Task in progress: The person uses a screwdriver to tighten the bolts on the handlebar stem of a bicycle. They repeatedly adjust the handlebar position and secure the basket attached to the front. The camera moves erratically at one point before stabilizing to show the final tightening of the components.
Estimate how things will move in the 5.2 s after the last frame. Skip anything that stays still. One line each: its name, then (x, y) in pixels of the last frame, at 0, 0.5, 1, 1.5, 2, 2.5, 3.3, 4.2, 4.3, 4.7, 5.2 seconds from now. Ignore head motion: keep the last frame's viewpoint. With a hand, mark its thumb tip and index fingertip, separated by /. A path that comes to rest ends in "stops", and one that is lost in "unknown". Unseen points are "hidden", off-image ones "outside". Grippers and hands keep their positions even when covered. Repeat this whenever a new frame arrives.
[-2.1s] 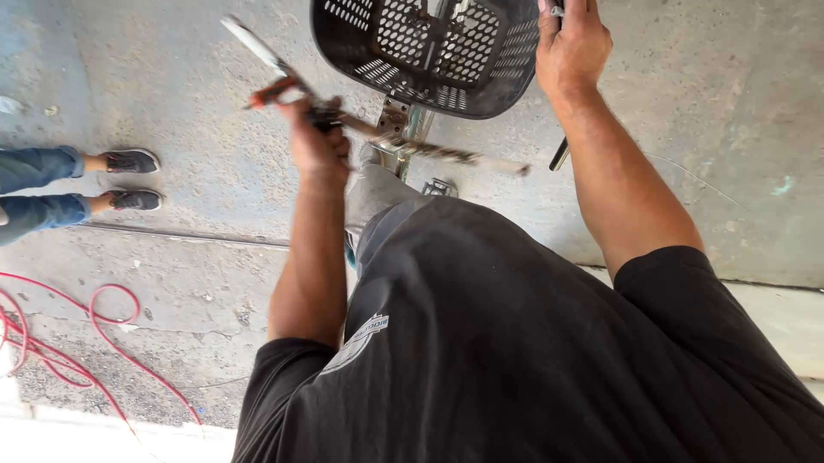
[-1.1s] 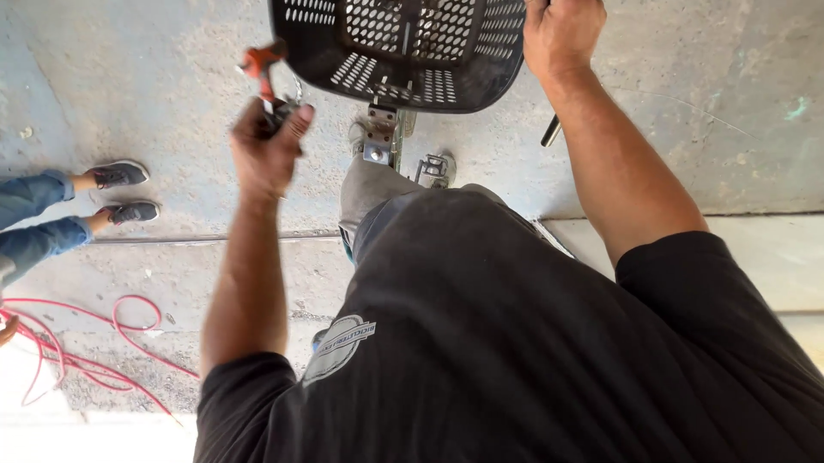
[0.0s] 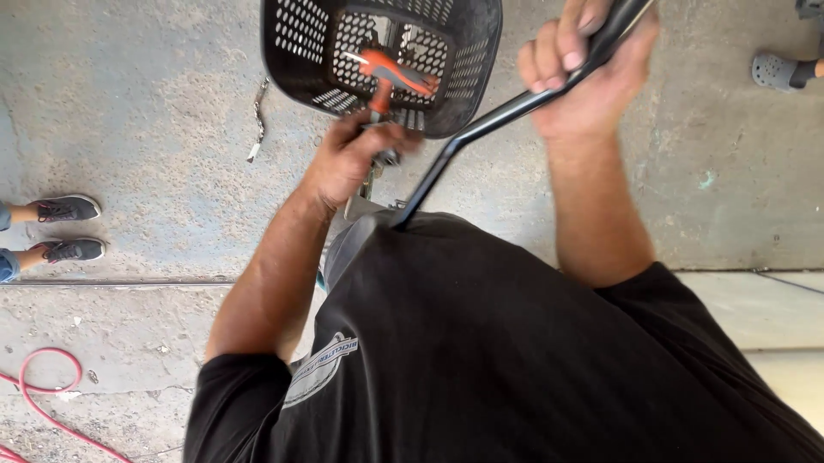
black metal handlebar: (605, 45) (484, 72) (345, 164) (351, 191) (362, 217) (370, 157) (358, 140) (365, 150) (365, 148) (368, 149) (371, 151)
orange and grey T-handle hex driver: (386, 85) (290, 121) (162, 173) (202, 211) (203, 252) (216, 131) (364, 113) (376, 132) (379, 128) (382, 124) (393, 135)
black stem clamp plate: (385, 152) (311, 193) (177, 244) (186, 218) (194, 192) (202, 167) (340, 146) (368, 157) stops
left hand: (401, 134)/(416, 139) (321, 165)/(310, 175) (192, 214)/(168, 236) (221, 244)/(205, 262) (231, 269)/(231, 266) (231, 171)/(208, 187) (364, 153)/(329, 154) (388, 168)/(366, 158) (390, 162)/(365, 147) (387, 158)/(373, 130) (379, 158)/(377, 146)
right hand: (651, 10)/(585, 34) outside/(497, 24) (492, 162)/(467, 169) (465, 226)/(456, 232) (464, 238)/(467, 246) (484, 213)/(485, 233) (466, 193)/(465, 222) stops

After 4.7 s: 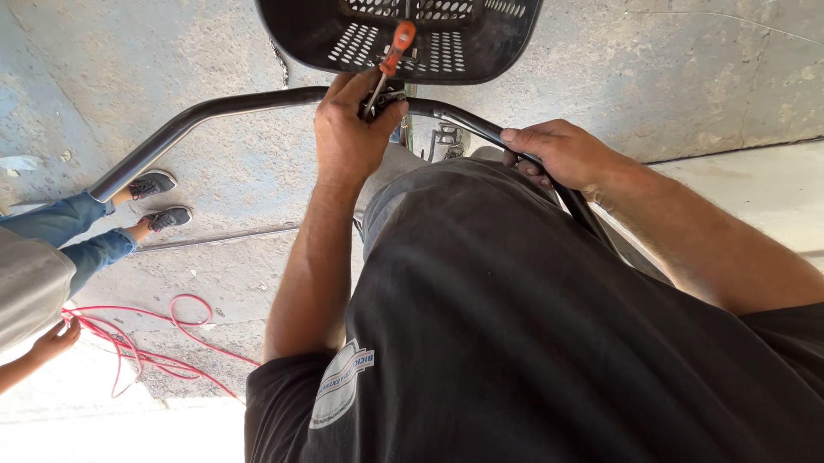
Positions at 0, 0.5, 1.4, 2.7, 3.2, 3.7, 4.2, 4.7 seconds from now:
orange and grey T-handle hex driver: (391, 62) (408, 73) (408, 67) (397, 64) (398, 64) (403, 61) (313, 119) (323, 159)
black stem clamp plate: (386, 98) (384, 105) (382, 107) (384, 110) (384, 109) (382, 108) (390, 115) (388, 108)
left hand: (405, 105)/(383, 73) (396, 108)/(392, 92) (390, 102)/(389, 91) (405, 100)/(383, 90) (406, 101)/(385, 93) (400, 96)/(390, 89) (370, 134)/(366, 138) (373, 132)/(366, 121)
right hand: (504, 132)/(509, 168) (503, 132)/(509, 169) (503, 130)/(508, 166) (504, 129)/(509, 166) (504, 129)/(509, 167) (506, 125)/(508, 157) (509, 120)/(504, 149) (510, 124)/(504, 149)

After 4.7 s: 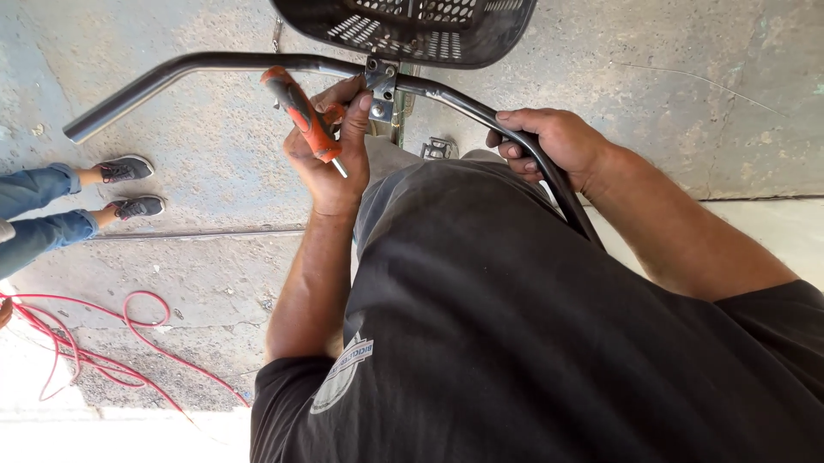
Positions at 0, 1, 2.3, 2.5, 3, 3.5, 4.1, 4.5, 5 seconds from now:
orange and grey T-handle hex driver: (309, 118) (342, 91) (342, 103) (345, 97) (289, 122) (340, 56) (293, 108) (329, 80) (350, 78)
left hand: (363, 97)/(357, 87) (378, 83)/(298, 54) (320, 118)/(300, 80) (339, 118)/(337, 100) (308, 121)/(273, 73) (340, 111)/(352, 115) (261, 90)/(248, 66) (359, 72)/(349, 56) (347, 112)/(309, 68)
right hand: (499, 117)/(491, 143) (495, 113)/(487, 141) (476, 112)/(462, 128) (476, 109)/(466, 133) stops

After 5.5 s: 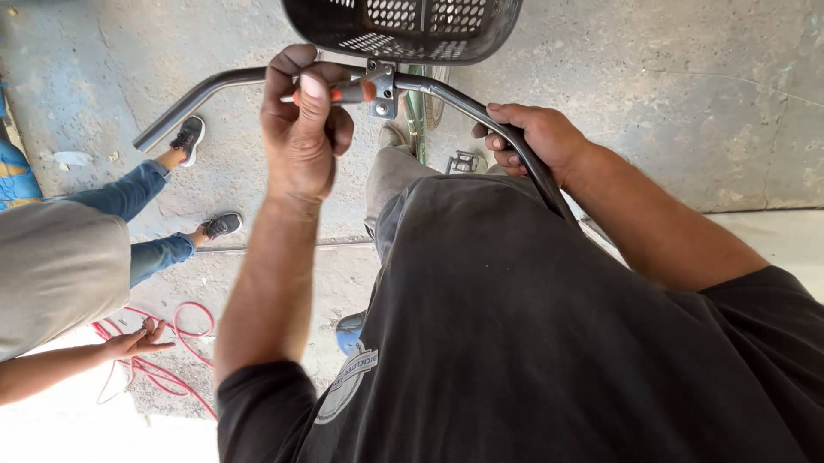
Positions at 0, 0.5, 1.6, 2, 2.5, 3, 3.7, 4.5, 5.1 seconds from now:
black metal handlebar: (380, 78) (381, 76) (377, 70) (375, 68) (377, 69) (334, 57) (620, 25) outside outside
orange and grey T-handle hex driver: (337, 93) (352, 84) (363, 87) (329, 65) (310, 83) (517, 34) outside outside outside
left hand: (316, 79)/(312, 57) (343, 63)/(358, 66) (392, 102)/(379, 94) (345, 62)/(359, 48) (356, 60)/(276, 23) (367, 44)/outside outside outside outside/(810, 113)
right hand: (491, 109)/(477, 135) (497, 104)/(483, 131) (499, 100)/(485, 126) (499, 91)/(485, 120) (505, 93)/(490, 120) (473, 77)/(464, 101) (679, 140)/(641, 148) (686, 111)/(656, 122) unknown

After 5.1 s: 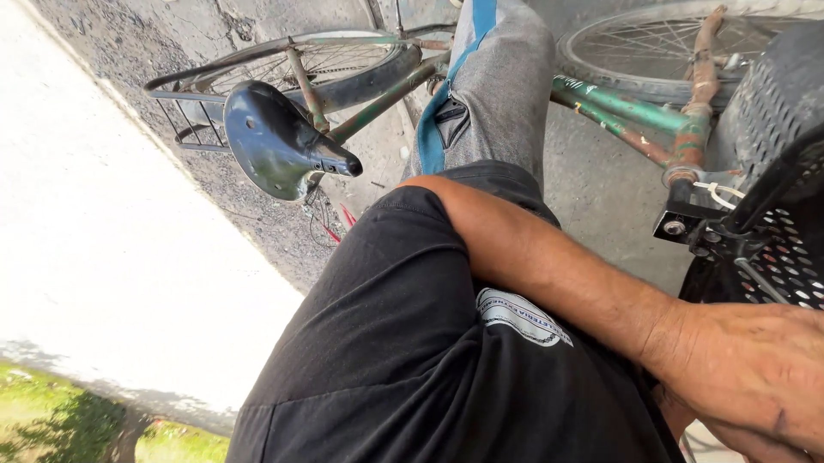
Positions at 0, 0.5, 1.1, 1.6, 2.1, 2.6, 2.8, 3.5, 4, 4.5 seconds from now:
black metal handlebar: (684, 226) (691, 221) (476, 188) (490, 181) (490, 183) (509, 203) (503, 202) (497, 200) (472, 188) (482, 199)
orange and grey T-handle hex driver: (766, 286) (734, 268) (491, 194) (474, 195) (458, 195) (389, 169) (359, 153) (505, 188) (434, 136) (447, 163)
green bicycle with black basket: (605, 116) (605, 116) (605, 116) (605, 116) (605, 116) (605, 116) (605, 116) (605, 116) (605, 116) (604, 265)
left hand: (805, 420)/(784, 410) outside/(814, 424) (529, 191)/(526, 160) (446, 250)/(464, 229) (478, 203)/(481, 200) (409, 169)/(404, 154) (366, 147)/(365, 145) (510, 217)/(517, 210) (442, 182)/(447, 169) (452, 193)/(455, 184)

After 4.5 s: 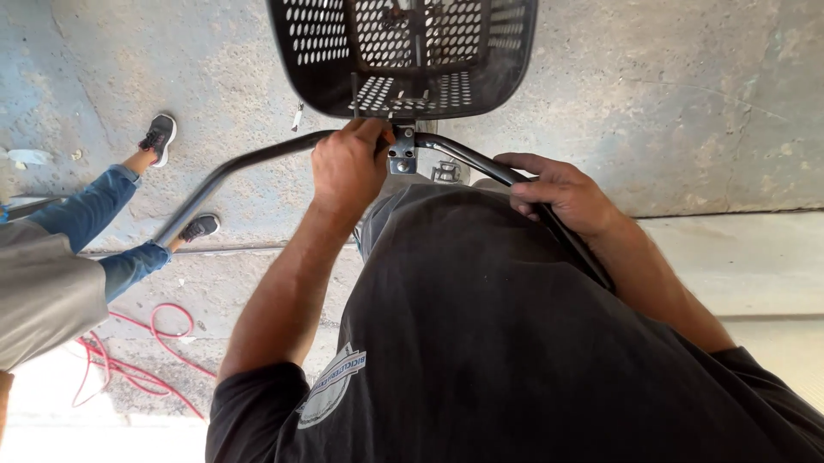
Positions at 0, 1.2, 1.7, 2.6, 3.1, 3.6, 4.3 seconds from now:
black metal handlebar: (402, 136) (343, 116) (322, 136) (358, 160) (373, 145) (410, 128) (418, 110)
orange and grey T-handle hex driver: (366, 122) (334, 107) (313, 126) (188, 85) (235, 145) (246, 113) hidden
green bicycle with black basket: (403, 162) (339, 143) (319, 161) (348, 184) (374, 175) (406, 159) (414, 143)
left hand: (388, 144)/(386, 134) (346, 123)/(341, 116) (328, 138)/(323, 136) (248, 140)/(227, 121) (254, 176)/(235, 157) (286, 147)/(264, 128) (410, 131)/(410, 90)
right hand: (516, 187)/(499, 160) (452, 182)/(444, 153) (429, 207)/(424, 170) (473, 229)/(471, 199) (481, 199)/(475, 164) (528, 184)/(517, 150) (536, 167)/(527, 144)

